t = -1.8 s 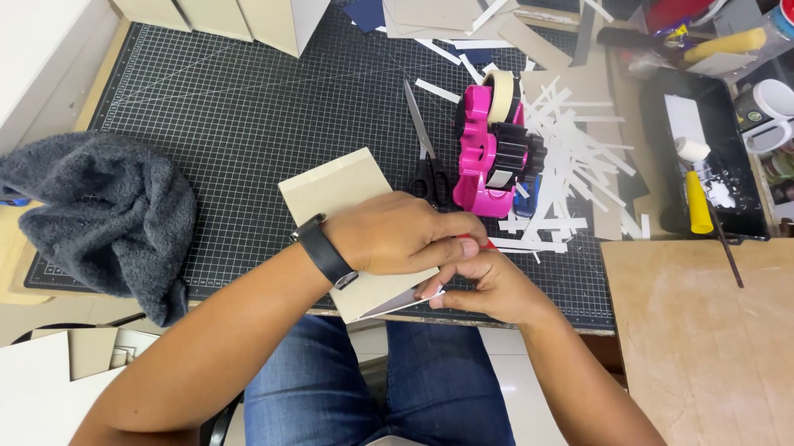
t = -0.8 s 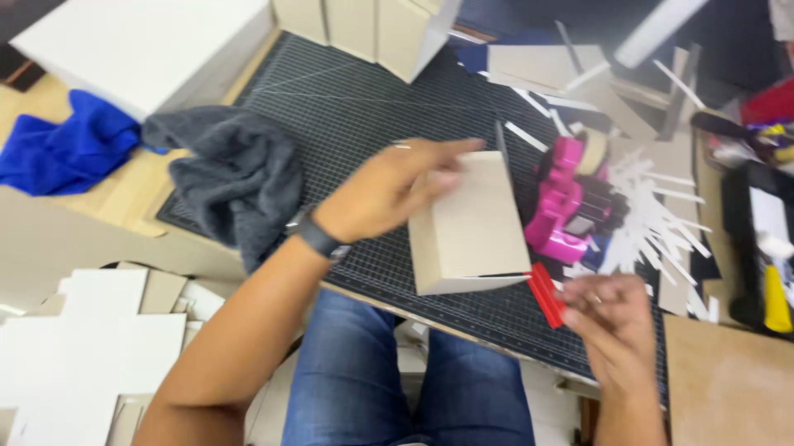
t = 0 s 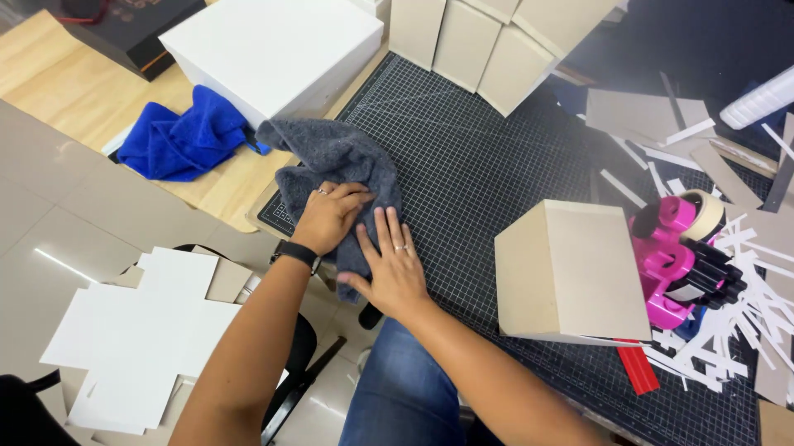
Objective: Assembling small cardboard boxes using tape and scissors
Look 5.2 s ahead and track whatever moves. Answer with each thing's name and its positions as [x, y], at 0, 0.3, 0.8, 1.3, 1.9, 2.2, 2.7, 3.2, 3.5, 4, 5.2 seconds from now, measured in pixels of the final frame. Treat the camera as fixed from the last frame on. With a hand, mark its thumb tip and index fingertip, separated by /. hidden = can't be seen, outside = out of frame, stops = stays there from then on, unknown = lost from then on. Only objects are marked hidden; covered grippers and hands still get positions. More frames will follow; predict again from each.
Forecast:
beige cardboard box: [571, 273] [571, 273] [571, 273] [571, 273] [573, 283] [577, 270] [572, 259] [568, 257] stops
dark grey towel: [341, 183] [341, 199] [347, 200] [347, 199] [351, 206] stops
left hand: [360, 208]/[372, 201] [357, 206]/[371, 203] [361, 202]/[368, 206] [359, 199]/[356, 198] [588, 367]/[618, 324] [607, 344]/[628, 309] [602, 332]/[624, 302] [597, 330]/[619, 303] [600, 330]/[621, 300] [601, 329]/[624, 300] [608, 328]/[628, 304]
right hand: [339, 277]/[361, 227] [357, 311]/[373, 266] [363, 307]/[384, 270] outside/[517, 419] [617, 363]/[640, 330] [621, 340]/[648, 308] [614, 331]/[641, 302] [611, 326]/[637, 301] [611, 325]/[636, 301] [611, 326]/[634, 302] [612, 324]/[629, 314]

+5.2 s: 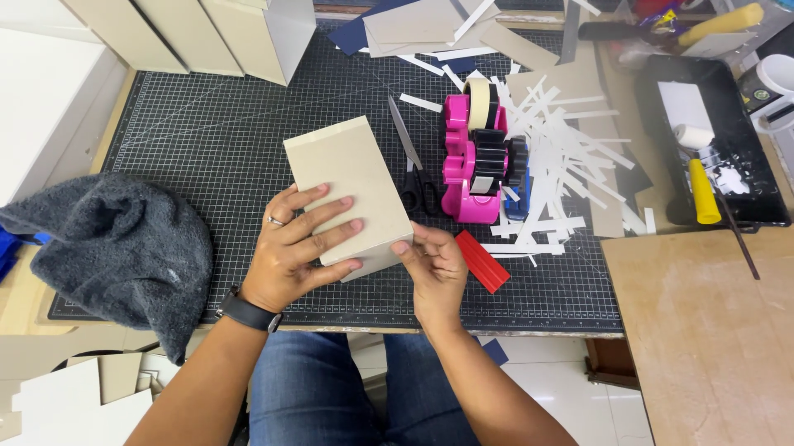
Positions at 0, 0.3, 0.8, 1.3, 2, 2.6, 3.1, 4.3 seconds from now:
beige cardboard box: [349, 197] [349, 197] [347, 198] [345, 201] [344, 199] [342, 208] [348, 207] [331, 210]
left hand: [364, 259]/[361, 228] [365, 259]/[361, 228] [364, 259]/[360, 229] [364, 260]/[361, 229] [363, 260]/[359, 229] [348, 245]/[357, 233] [342, 248]/[361, 231] [329, 247]/[355, 230]
right hand: [398, 244]/[411, 227] [399, 247]/[412, 229] [401, 245]/[413, 228] [399, 245]/[412, 228] [401, 243]/[414, 230] [401, 245]/[417, 228] [401, 244]/[418, 229] [483, 190]/[491, 188]

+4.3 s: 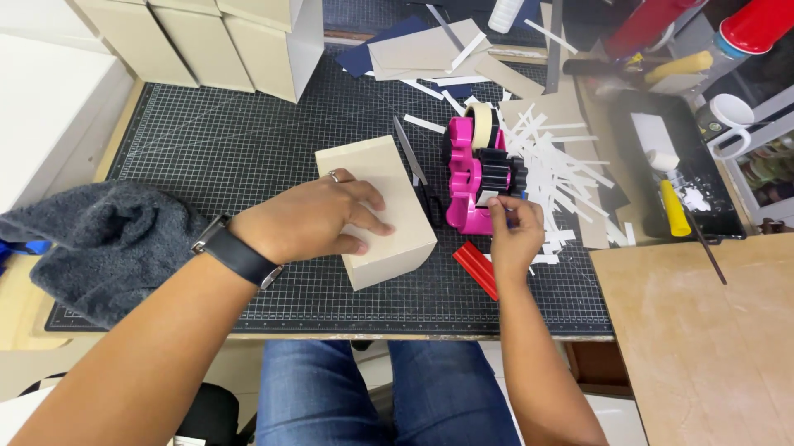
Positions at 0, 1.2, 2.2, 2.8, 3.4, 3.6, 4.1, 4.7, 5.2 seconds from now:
piece of masking tape: [488, 198] [372, 262] [369, 264] [362, 265] [365, 263] [366, 262] [368, 259] hidden hidden
left hand: [363, 250]/[386, 235] [371, 254]/[388, 237] [372, 260]/[388, 235] [383, 264]/[389, 235] [380, 268]/[385, 237] [381, 280]/[383, 238] [393, 291]/[385, 237] [390, 238]/[381, 239] [391, 237]/[398, 235]
right hand: [490, 202]/[497, 200] [390, 291]/[377, 271] [386, 295]/[377, 275] [382, 292]/[379, 274] [401, 308]/[399, 280] [440, 304]/[440, 281] [535, 179]/[530, 163] [524, 158]/[515, 162] [516, 190]/[527, 197]

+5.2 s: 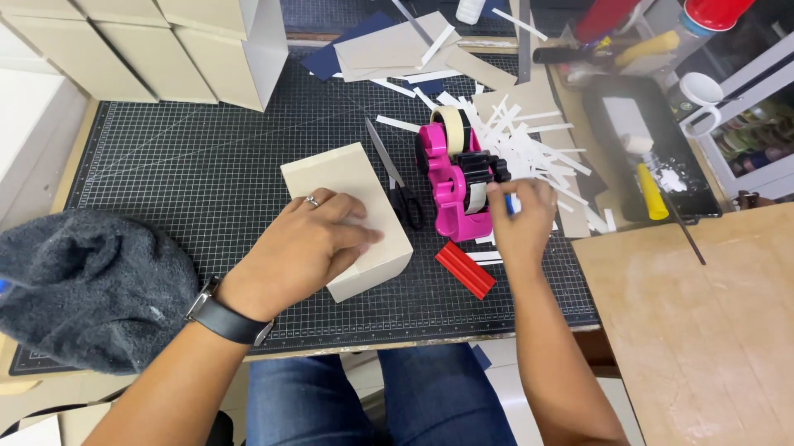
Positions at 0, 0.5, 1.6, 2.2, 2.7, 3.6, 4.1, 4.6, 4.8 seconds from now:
piece of masking tape: [478, 197] [479, 210] [403, 256] [406, 257] [401, 257] [407, 254] [408, 253] [410, 246] [410, 246]
left hand: [362, 250]/[369, 247] [364, 249]/[382, 239] [397, 244]/[386, 243] [411, 246]/[388, 241] [378, 243]/[389, 233] [402, 259]/[392, 239] [392, 283]/[391, 239] [373, 253]/[379, 243] [352, 245]/[365, 235]
right hand: [491, 187]/[502, 193] [491, 213]/[487, 219] [418, 286]/[399, 266] [417, 286]/[398, 265] [416, 288]/[399, 266] [412, 245]/[399, 248] [391, 257]/[401, 259] [510, 194]/[525, 187] [514, 153]/[490, 153]

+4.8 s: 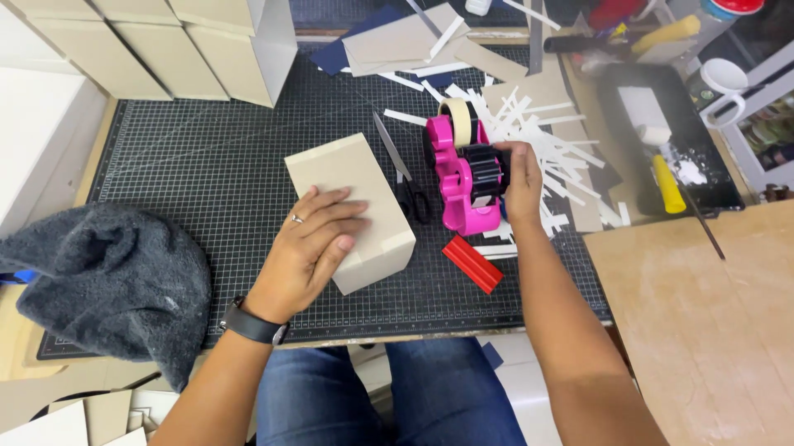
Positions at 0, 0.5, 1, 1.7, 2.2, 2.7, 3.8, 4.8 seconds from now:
piece of masking tape: hidden [501, 180] [496, 178] [416, 259] [395, 254] [395, 254] [395, 256] hidden
left hand: [353, 236]/[367, 227] [352, 235]/[362, 210] [409, 283]/[359, 212] [356, 238]/[373, 228] [377, 244]/[376, 232] [380, 249]/[376, 231] [377, 239]/[378, 230] [417, 249]/[383, 230]
right hand: [522, 144]/[498, 145] [474, 143]/[503, 157] [501, 164]/[507, 175] [435, 286]/[430, 266] [417, 280]/[405, 259] [415, 281]/[403, 261] [427, 276]/[405, 263] [461, 267]/[478, 251]

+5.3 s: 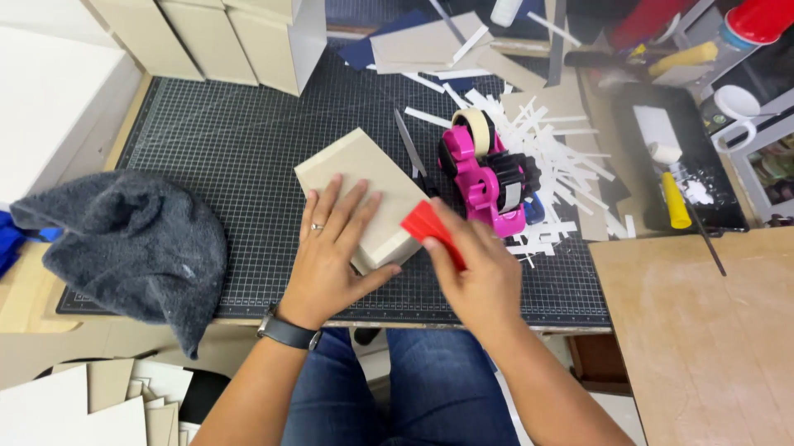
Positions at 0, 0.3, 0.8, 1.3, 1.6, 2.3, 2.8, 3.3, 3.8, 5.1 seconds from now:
beige cardboard box: [365, 201] [366, 201] [365, 207] [361, 240] [374, 202] [369, 219] [369, 220] [374, 215] [375, 218] [381, 215]
red plastic squeegee: [431, 230] [371, 261] [477, 192] [477, 239] [504, 237] [402, 260] [437, 247] [464, 235] [463, 237] [479, 231]
left hand: [400, 271]/[381, 197] [399, 270]/[378, 198] [403, 287]/[376, 203] [363, 262]/[390, 235] [390, 260]/[366, 269] [404, 281]/[399, 296] [407, 280]/[401, 297] [408, 280]/[392, 305] [414, 281]/[393, 310] [414, 281]/[405, 295]
right hand: [427, 240]/[433, 203] [371, 280]/[363, 249] [475, 201]/[484, 170] [472, 244]/[482, 209] [497, 236]/[511, 200] [397, 276]/[402, 234] [433, 257]/[441, 215] [457, 244]/[470, 204] [452, 244]/[464, 208] [473, 238]/[487, 198]

